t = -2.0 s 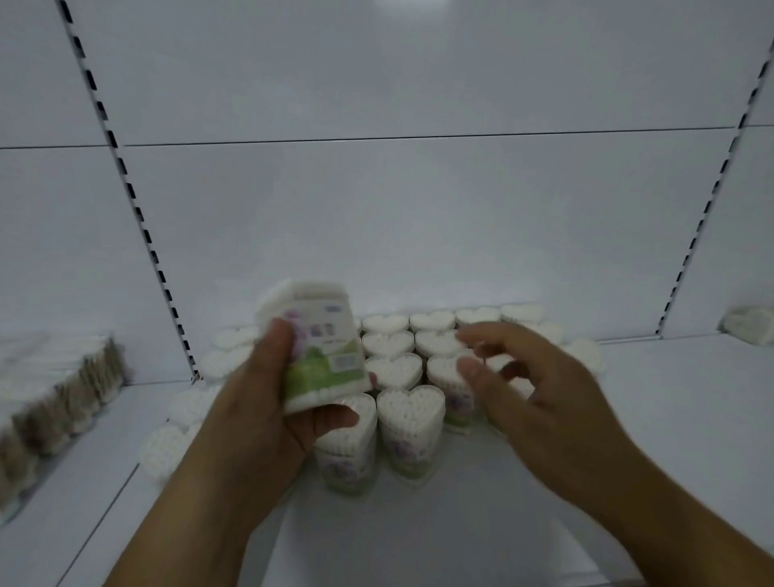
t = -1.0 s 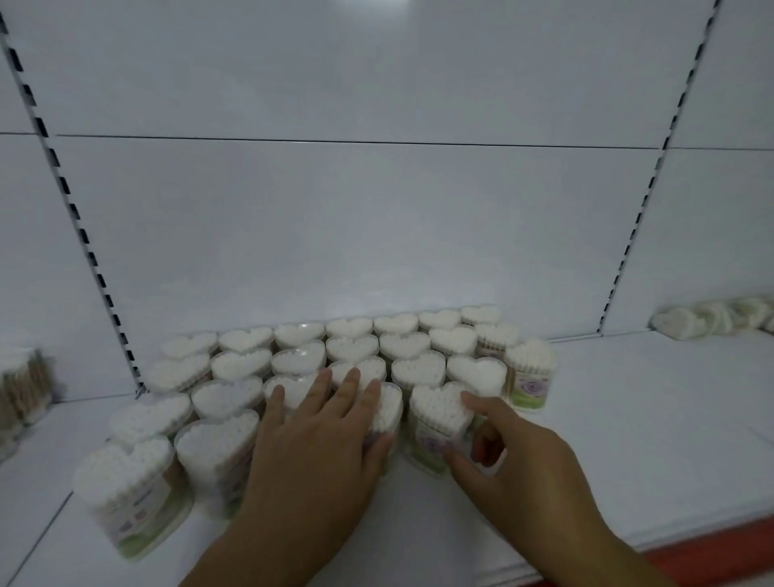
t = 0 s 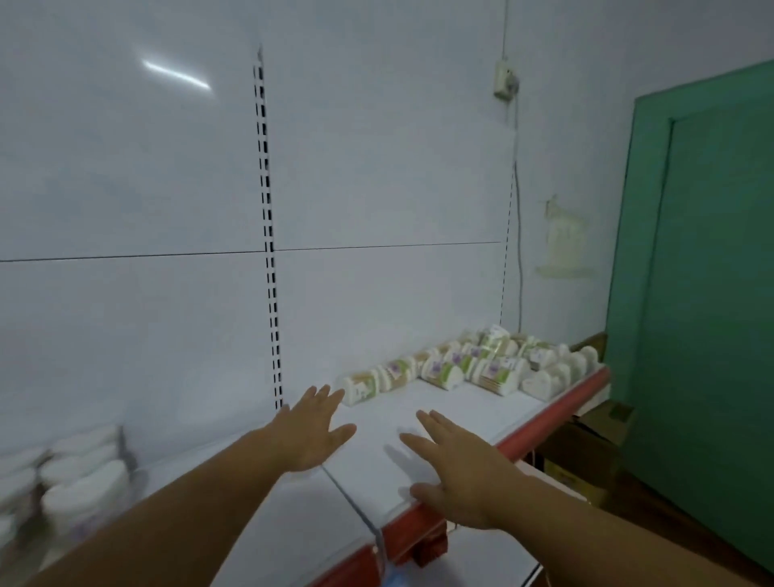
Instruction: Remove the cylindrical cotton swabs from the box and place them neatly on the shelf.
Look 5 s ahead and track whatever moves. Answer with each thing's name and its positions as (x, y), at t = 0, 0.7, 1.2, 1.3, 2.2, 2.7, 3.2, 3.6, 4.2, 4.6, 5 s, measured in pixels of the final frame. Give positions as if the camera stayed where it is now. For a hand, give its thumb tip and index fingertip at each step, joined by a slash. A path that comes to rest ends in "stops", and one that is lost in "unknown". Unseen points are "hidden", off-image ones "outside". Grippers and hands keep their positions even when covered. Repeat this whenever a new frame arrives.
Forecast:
heart-shaped cotton swab tub: (359, 387) (363, 386) (337, 379) (331, 381) (369, 386) (353, 393) (358, 384) (232, 409) outside outside outside
heart-shaped cotton swab tub: (397, 373) (395, 378) (364, 382) (367, 379) (385, 382) (372, 387) (378, 378) (274, 396) outside outside outside
heart-shaped cotton swab tub: (440, 372) (440, 372) (440, 372) (440, 372) (455, 375) (422, 399) (409, 402) (326, 434) (103, 585) stops
left hand: (353, 422)/(340, 383) (368, 396)/(357, 375) (338, 372)/(338, 375) (331, 364)/(329, 368) (372, 355)/(385, 372) (350, 362)/(370, 370) (349, 356)/(376, 365) (202, 384)/(256, 387) outside outside unknown
right hand: (406, 482)/(396, 421) (420, 407)/(406, 373) (377, 389)/(376, 361) (376, 384)/(373, 355) (414, 353)/(409, 344) (414, 383)/(402, 373) (408, 399)/(381, 373) (316, 454)/(284, 397) outside/(1, 502) outside outside

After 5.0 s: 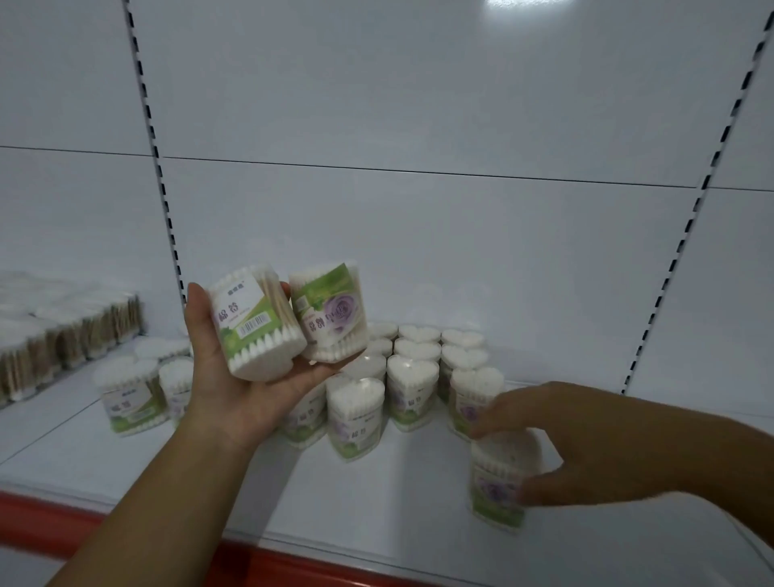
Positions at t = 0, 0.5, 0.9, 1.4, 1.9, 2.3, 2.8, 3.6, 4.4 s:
heart-shaped cotton swab tub: (256, 322) (262, 344) (384, 351) (389, 362) (386, 437) (353, 456) (102, 410) hidden hidden
heart-shaped cotton swab tub: (330, 312) (341, 334) (469, 354) (583, 392) (518, 448) (494, 448) (494, 448) (494, 448) hidden
heart-shaped cotton swab tub: (502, 479) (409, 424) (412, 425) (412, 425) (412, 425) (412, 425) (412, 425) (412, 425) hidden
left hand: (204, 285)/(296, 292) (200, 301)/(304, 308) (346, 307)/(429, 321) (342, 312)/(415, 334) (367, 404)/(399, 397) (372, 471)/(355, 394) (108, 431)/(81, 370) (540, 334)/(528, 275) outside
right hand: (504, 502)/(458, 442) (386, 429)/(406, 397) (435, 342)/(435, 296) (599, 399)/(565, 395) (493, 497)/(518, 450) (507, 436)/(530, 386) (232, 354)/(234, 342) (653, 438)/(658, 358) outside

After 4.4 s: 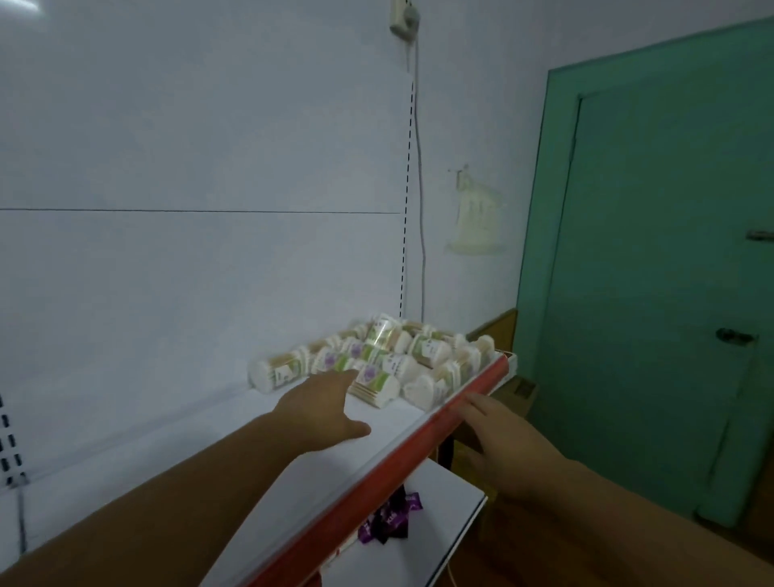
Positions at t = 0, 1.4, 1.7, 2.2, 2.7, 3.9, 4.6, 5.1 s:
heart-shaped cotton swab tub: (375, 385) (365, 341) (394, 336) (347, 364) hidden hidden hidden hidden
heart-shaped cotton swab tub: hidden (401, 314) (402, 328) (367, 345) outside hidden hidden hidden
heart-shaped cotton swab tub: hidden (408, 359) (408, 359) (389, 368) outside hidden hidden hidden
left hand: (373, 423)/(359, 370) (383, 336)/(362, 342) (399, 328)/(398, 330) (365, 361)/(348, 354) unknown
right hand: (446, 446)/(439, 400) (403, 297)/(390, 295) (382, 314)/(380, 308) (381, 375)/(377, 358) outside unknown

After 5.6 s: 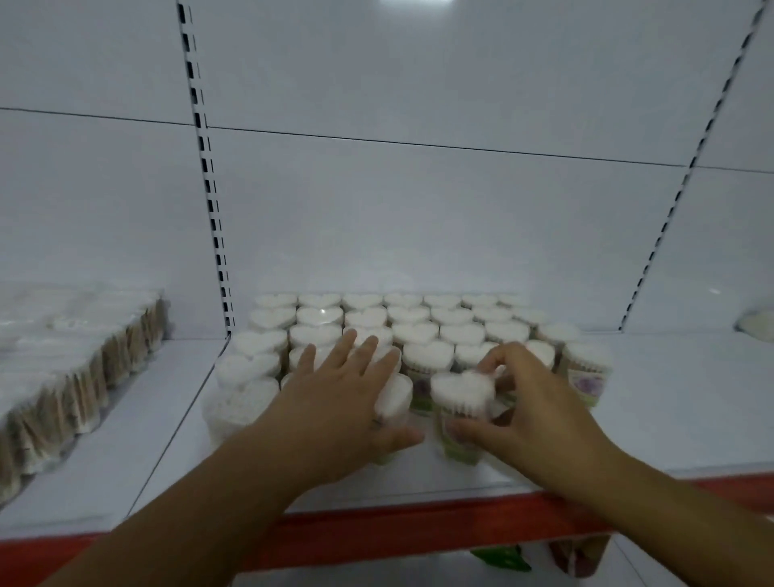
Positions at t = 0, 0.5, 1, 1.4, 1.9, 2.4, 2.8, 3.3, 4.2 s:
left hand: (421, 427)/(400, 337) (575, 365)/(522, 292) outside/(773, 326) outside outside outside outside outside outside
right hand: (447, 427)/(476, 372) (577, 407)/(565, 365) outside outside outside outside outside outside outside

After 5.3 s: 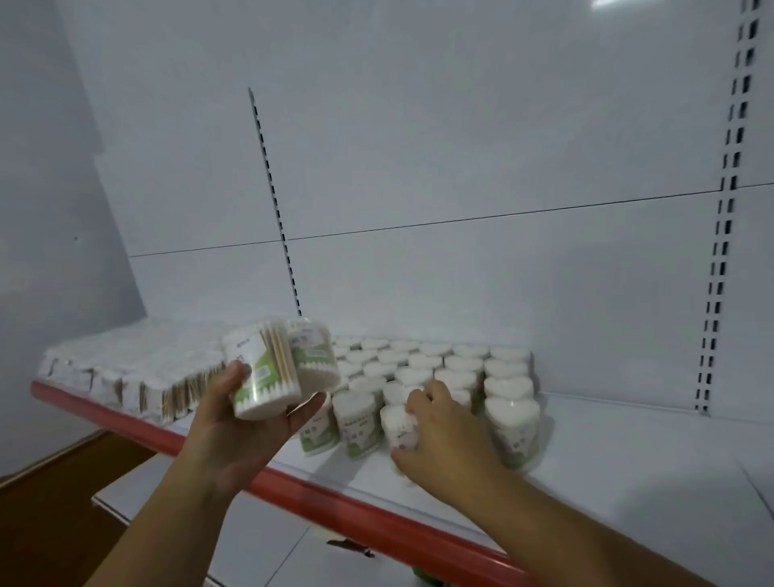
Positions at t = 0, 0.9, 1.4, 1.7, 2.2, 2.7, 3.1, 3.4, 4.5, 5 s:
heart-shaped cotton swab tub: (262, 369) (352, 342) (365, 379) (481, 398) (495, 450) (483, 448) stops
heart-shaped cotton swab tub: (311, 357) (448, 406) (437, 441) stops
left hand: (244, 368)/(292, 338) (342, 345)/(373, 330) (349, 394)/(376, 358) (443, 441)/(450, 359) (459, 456)/(457, 381) (571, 394)/(564, 333) outside outside outside unknown
right hand: (392, 438)/(404, 406) (414, 392)/(444, 368) (391, 387)/(411, 355) (460, 392)/(485, 365) (466, 450)/(494, 388) (719, 449)/(738, 382) outside unknown

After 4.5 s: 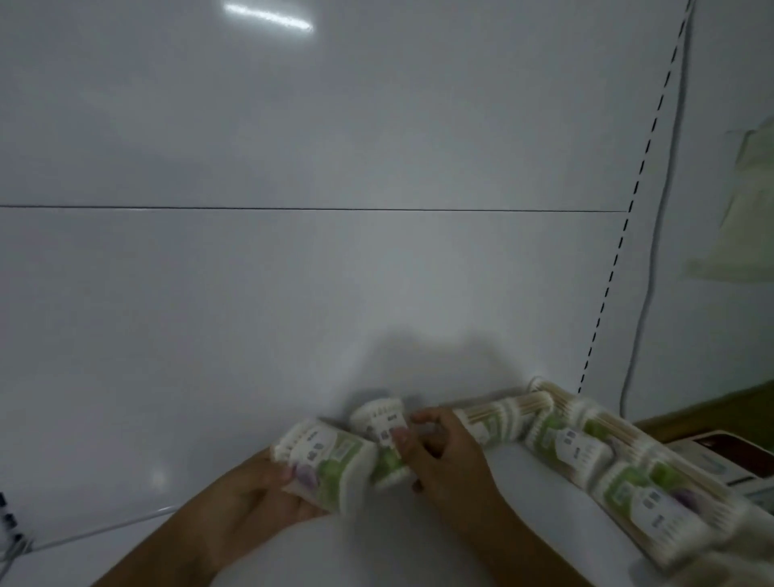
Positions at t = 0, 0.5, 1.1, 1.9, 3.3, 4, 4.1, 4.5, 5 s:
heart-shaped cotton swab tub: (324, 465) (333, 472) (344, 481) hidden hidden hidden hidden hidden hidden
heart-shaped cotton swab tub: (385, 441) (372, 440) (356, 440) hidden hidden hidden hidden hidden hidden
heart-shaped cotton swab tub: (480, 425) (458, 422) (402, 448) hidden hidden hidden hidden hidden hidden
right hand: (391, 429)/(406, 419) (458, 420)/(453, 374) (406, 416)/(431, 450) unknown

